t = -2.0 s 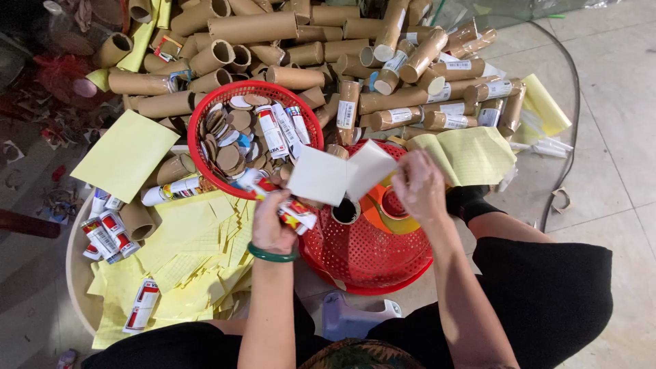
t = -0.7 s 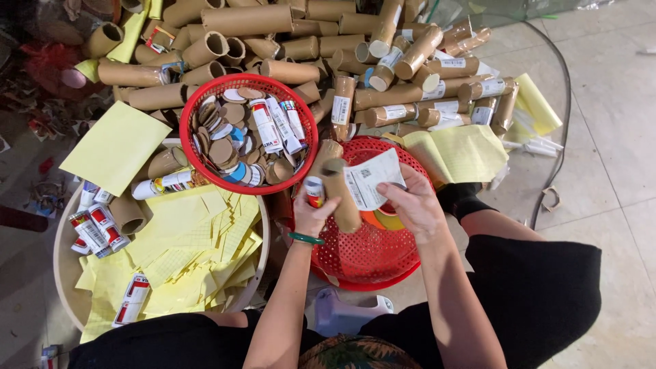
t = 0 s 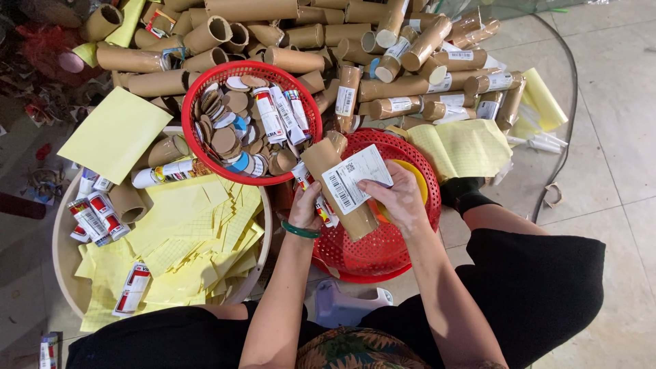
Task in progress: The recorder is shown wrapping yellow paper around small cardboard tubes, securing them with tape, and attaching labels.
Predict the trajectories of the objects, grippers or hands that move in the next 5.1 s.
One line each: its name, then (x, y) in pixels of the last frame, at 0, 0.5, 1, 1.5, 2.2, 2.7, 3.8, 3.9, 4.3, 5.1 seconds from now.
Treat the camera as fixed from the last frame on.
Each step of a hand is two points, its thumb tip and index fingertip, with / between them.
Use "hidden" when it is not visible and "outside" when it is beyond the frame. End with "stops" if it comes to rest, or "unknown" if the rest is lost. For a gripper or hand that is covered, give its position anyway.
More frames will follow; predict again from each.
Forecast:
cardboard tube: (339, 190) (336, 192) (337, 194) (335, 223) (331, 207) (323, 220) stops
white barcode label: (357, 178) (352, 186) (342, 195) (336, 221) (328, 207) stops
red and white packet with yellow star: (315, 195) (306, 193) (307, 197) (309, 200) (299, 202) (224, 221) (236, 192) (272, 191) (353, 207) hidden
yellow grid paper sheet: hidden hidden hidden hidden hidden hidden (308, 216) (329, 200) (353, 179) (349, 175)
left hand: (318, 183)/(321, 171) (315, 189)/(313, 169) (319, 194)/(318, 173) (327, 202)/(321, 188) (316, 194)/(311, 191) (220, 206)/(228, 201) (236, 187)/(235, 171) (273, 185)/(274, 172) (356, 211)/(350, 187) (352, 201)/(350, 196)
right hand: (363, 184)/(363, 169) (357, 189)/(371, 160) (329, 204)/(340, 168) (325, 226)/(343, 212) (331, 219)/(338, 190) (274, 230)/(269, 222) (341, 204)/(336, 206) (361, 200)/(353, 199) (386, 214)/(379, 201) (385, 193)/(391, 190)

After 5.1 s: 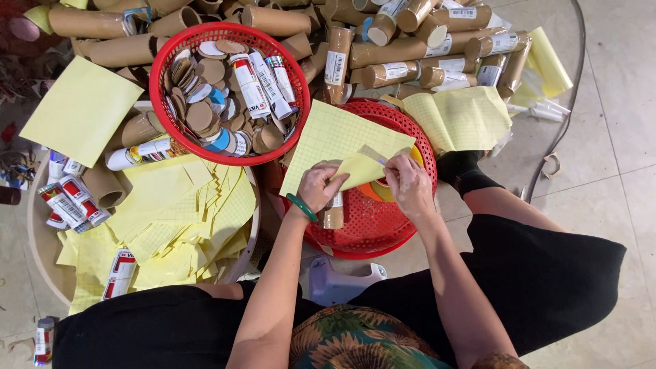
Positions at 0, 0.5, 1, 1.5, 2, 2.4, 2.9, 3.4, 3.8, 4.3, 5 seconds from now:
cardboard tube: (333, 213) (333, 213) (333, 213) (333, 213) (333, 213) (333, 213) (333, 213) (333, 213) (333, 213) (333, 213) (332, 181)
white barcode label: (336, 200) (336, 200) (336, 200) (336, 200) (336, 200) (336, 200) (336, 200) (336, 200) (336, 200) (336, 200) (326, 174)
yellow grid paper sheet: (346, 150) (346, 152) (329, 153) (330, 163) (323, 167) (317, 161) (309, 170) (312, 173) (302, 169) (288, 149) (220, 131)
left hand: (349, 178)/(347, 173) (336, 162)/(333, 164) (331, 167)/(330, 157) (316, 160)/(316, 148) (326, 168)/(314, 143) (307, 156)/(303, 143) (304, 157)/(305, 144) (304, 152)/(306, 139) (291, 146)/(294, 147) (298, 138)/(291, 138) (246, 120)/(227, 121)
right hand: (385, 170)/(391, 166) (355, 185)/(348, 168) (333, 181)/(335, 161) (343, 174)/(343, 157) (350, 176)/(347, 143) (345, 180)/(344, 167) (333, 196)/(326, 173) (335, 192)/(319, 199) (339, 197)/(329, 171) (345, 173)/(340, 165) (317, 190)/(339, 148)

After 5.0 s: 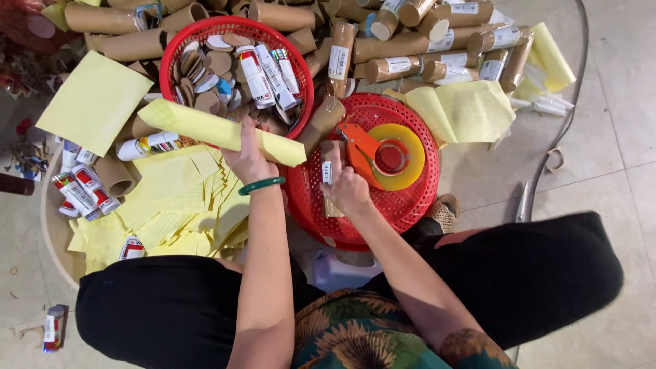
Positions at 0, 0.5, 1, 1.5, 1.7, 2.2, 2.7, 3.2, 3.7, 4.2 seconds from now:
cardboard tube: (332, 178) (328, 178) (332, 169) (334, 180) (334, 177) (343, 186) (335, 176) (327, 167) (318, 169) (320, 175)
white barcode label: (327, 172) (331, 186) hidden hidden hidden hidden hidden hidden hidden hidden
yellow grid paper sheet: (223, 132) (240, 126) (311, 134) (334, 179) (334, 175) (343, 186) (335, 174) (326, 164) (317, 166) (321, 175)
left hand: (249, 122)/(230, 123) (269, 121)/(251, 121) (335, 160)/(331, 145) (354, 190)/(334, 156) (351, 191)/(334, 156) (357, 197)/(348, 167) (332, 176)/(336, 157) (321, 163)/(326, 147) (307, 166)/(312, 149) (312, 166)/(309, 147)
right hand: (318, 191)/(340, 150) (328, 200)/(334, 159) (325, 190)/(331, 148) (337, 173)/(333, 154) (349, 157)/(339, 150) (342, 187)/(341, 163) (336, 166)/(336, 148) (336, 160)/(329, 146) (323, 163)/(314, 152) (325, 156)/(324, 156)

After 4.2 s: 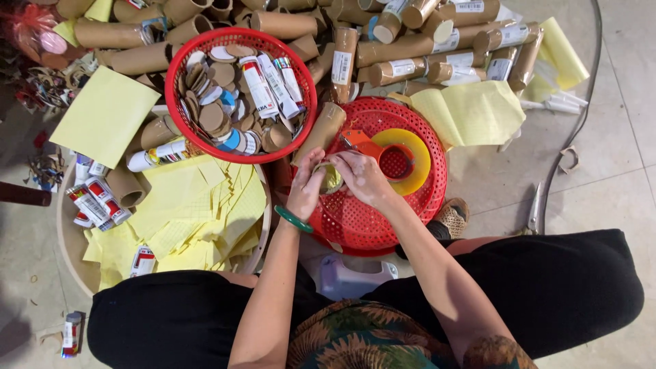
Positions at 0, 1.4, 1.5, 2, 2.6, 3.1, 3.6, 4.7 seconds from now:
cardboard tube: (328, 178) (322, 190) (323, 198) (321, 189) (323, 176) (327, 179) (314, 162) (328, 169)
yellow grid paper sheet: (329, 178) (322, 190) (323, 198) (322, 189) (323, 175) (328, 178) (314, 160) (329, 168)
left hand: (319, 168)/(317, 149) (309, 170)/(318, 166) (310, 169)/(318, 166) (309, 166)/(312, 163) (307, 169)/(311, 162) (313, 171)/(315, 164) (304, 163)/(306, 159) (313, 171)/(309, 162)
right hand: (333, 160)/(331, 159) (325, 180)/(325, 166) (324, 180)/(326, 167) (324, 210)/(323, 170) (322, 197)/(323, 157) (324, 201)/(328, 154) (325, 178)/(322, 143) (332, 190)/(330, 149)

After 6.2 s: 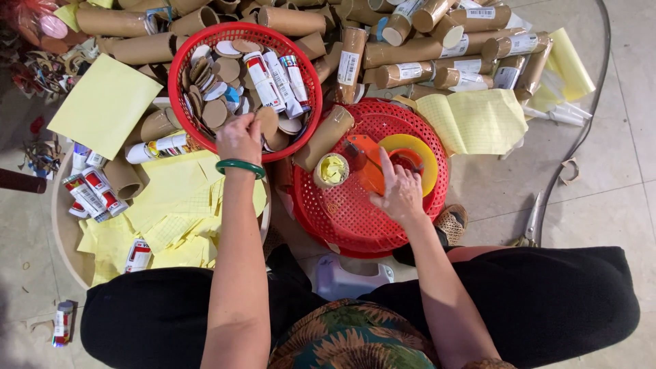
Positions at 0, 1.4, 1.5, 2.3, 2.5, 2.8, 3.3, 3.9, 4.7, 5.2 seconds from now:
cardboard tube: (331, 171) (331, 171) (331, 171) (331, 171) (331, 171) (323, 173) (330, 178) (324, 171) (316, 175) (314, 176)
orange tape dispenser with tape roll: (391, 166) (399, 191) (399, 195) (429, 217) (416, 213) (381, 206) (387, 208) (386, 189) (396, 195) (394, 210)
round cardboard cap: (265, 122) (328, 166) (328, 166) (328, 166) (328, 166) (323, 170) (330, 175) (325, 168) (316, 172) (316, 173)
left hand: (258, 119)/(253, 118) (316, 137)/(317, 136) (328, 136)/(336, 138) (282, 134)/(283, 138) (287, 148)/(288, 153) (306, 158)/(304, 160) (346, 177)/(329, 154) (336, 186)/(318, 145) (328, 191)/(317, 152) (318, 183)/(289, 134)
right hand: (370, 198)/(386, 147) (414, 217)/(416, 169) (419, 228)/(416, 173) (444, 228)/(435, 192) (415, 219)/(418, 187) (380, 213)/(389, 178) (384, 216)/(390, 182) (381, 207)/(396, 168) (397, 209)/(410, 171) (418, 233)/(409, 186)

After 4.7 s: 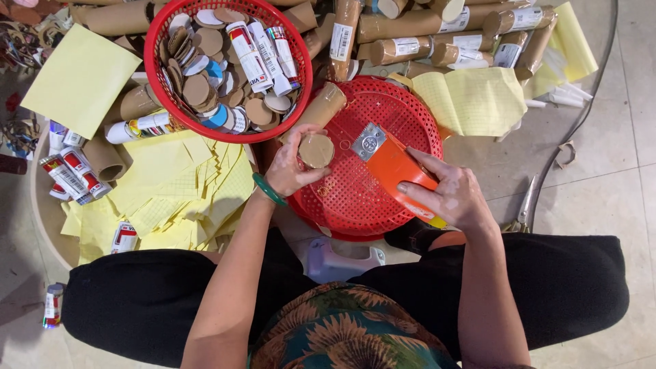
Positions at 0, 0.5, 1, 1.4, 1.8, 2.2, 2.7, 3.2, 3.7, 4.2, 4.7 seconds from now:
cardboard tube: (316, 153) (316, 153) (316, 153) (316, 153) (312, 158) (311, 138) (344, 162) (337, 177) (344, 167) (342, 158) (327, 151)
orange tape dispenser with tape roll: (399, 175) (398, 191) (389, 193) (399, 176) (382, 181) (407, 169) (413, 183) (392, 188) (398, 185) (392, 181) (410, 186)
round cardboard cap: (316, 150) (317, 149) (317, 149) (317, 149) (312, 155) (310, 135) (354, 143) hidden hidden hidden hidden
left hand: (327, 171)/(317, 129) (318, 162)/(289, 108) (321, 150)/(327, 150) (289, 139)/(288, 143) (346, 161)/(307, 130) (337, 144)/(293, 123) (357, 167)/(328, 139) (352, 154)/(357, 156) (341, 145)/(338, 146) (343, 170)/(333, 144) (337, 169)/(310, 147)
right hand: (399, 190)/(413, 151) (420, 216)/(412, 167) (418, 221)/(403, 178) (397, 184)/(396, 151) (379, 192)/(379, 155) (379, 200)/(390, 158) (422, 195)/(421, 162) (405, 203)/(400, 170) (398, 189)/(401, 171) (391, 185)/(394, 167) (418, 190)/(416, 170)

